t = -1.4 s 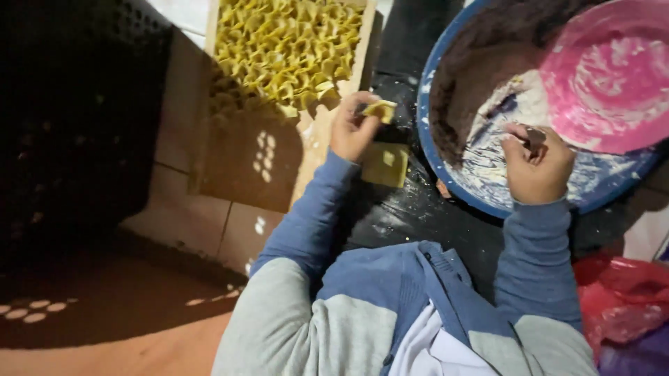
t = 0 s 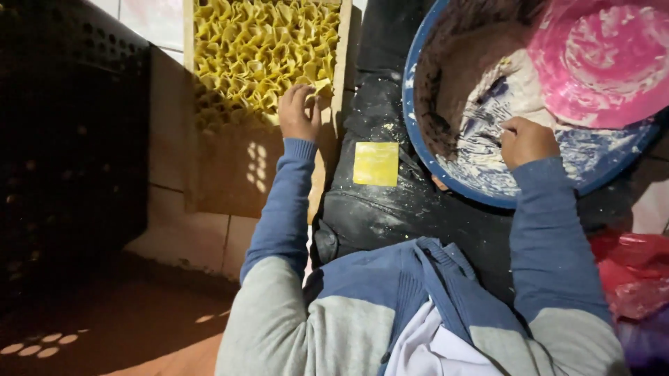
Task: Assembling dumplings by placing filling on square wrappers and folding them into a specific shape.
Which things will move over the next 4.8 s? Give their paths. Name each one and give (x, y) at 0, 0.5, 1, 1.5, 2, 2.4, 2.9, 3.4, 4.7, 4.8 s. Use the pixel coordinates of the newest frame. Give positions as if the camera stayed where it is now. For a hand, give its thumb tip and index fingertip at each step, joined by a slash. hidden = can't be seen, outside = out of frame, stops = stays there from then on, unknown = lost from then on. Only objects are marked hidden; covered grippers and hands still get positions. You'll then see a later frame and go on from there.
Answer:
square yellow dumpling wrapper: (376, 164) (376, 164) (376, 164) (376, 164) (376, 164) (376, 164) (375, 155) (376, 151) (452, 98) (447, 99)
metal fork: (493, 125) (484, 125) (491, 125) (498, 124) (499, 126) (496, 121) (516, 108) (516, 94) (488, 112) (485, 114)
left hand: (317, 96)/(312, 89) (311, 58)/(308, 69) (321, 58)/(325, 49) (321, 63)/(334, 53) (323, 66)/(330, 53) (300, 71)/(303, 68) (387, 172)/(389, 164) (379, 162)/(377, 162) (460, 76)/(470, 87) (451, 78)/(456, 82)
right hand: (507, 132)/(503, 128) (504, 136)/(501, 132) (507, 131)/(501, 122) (508, 128)/(505, 125) (504, 131)/(504, 128) (512, 130)/(504, 123) (525, 128)/(522, 118) (529, 115)/(528, 107) (509, 128)/(502, 118) (506, 131)/(499, 122)

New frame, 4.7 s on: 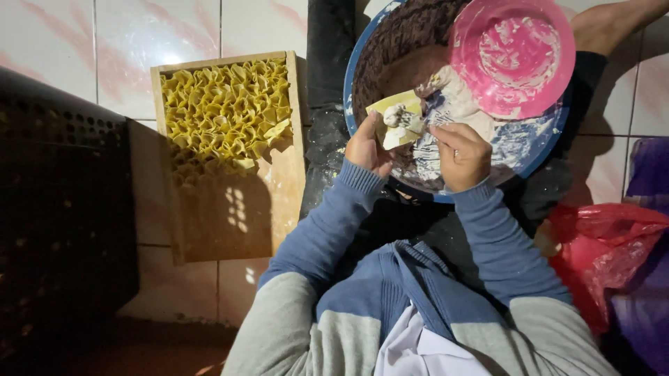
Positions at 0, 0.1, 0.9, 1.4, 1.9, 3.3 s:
square yellow dumpling wrapper: (396, 118) (394, 119) (402, 131) (404, 147) (415, 132) (409, 142)
metal fork: (418, 124) (417, 127) (433, 133) (435, 138) (463, 129) (461, 137)
left hand: (380, 99)/(394, 107) (376, 102)/(386, 104) (375, 109)/(401, 110) (402, 118)/(414, 145) (406, 131)/(412, 123) (413, 138)/(414, 132)
right hand: (440, 135)/(430, 127) (439, 137)/(430, 131) (432, 138)/(432, 131) (420, 141)/(419, 126) (437, 128)/(434, 125) (432, 129)/(433, 119)

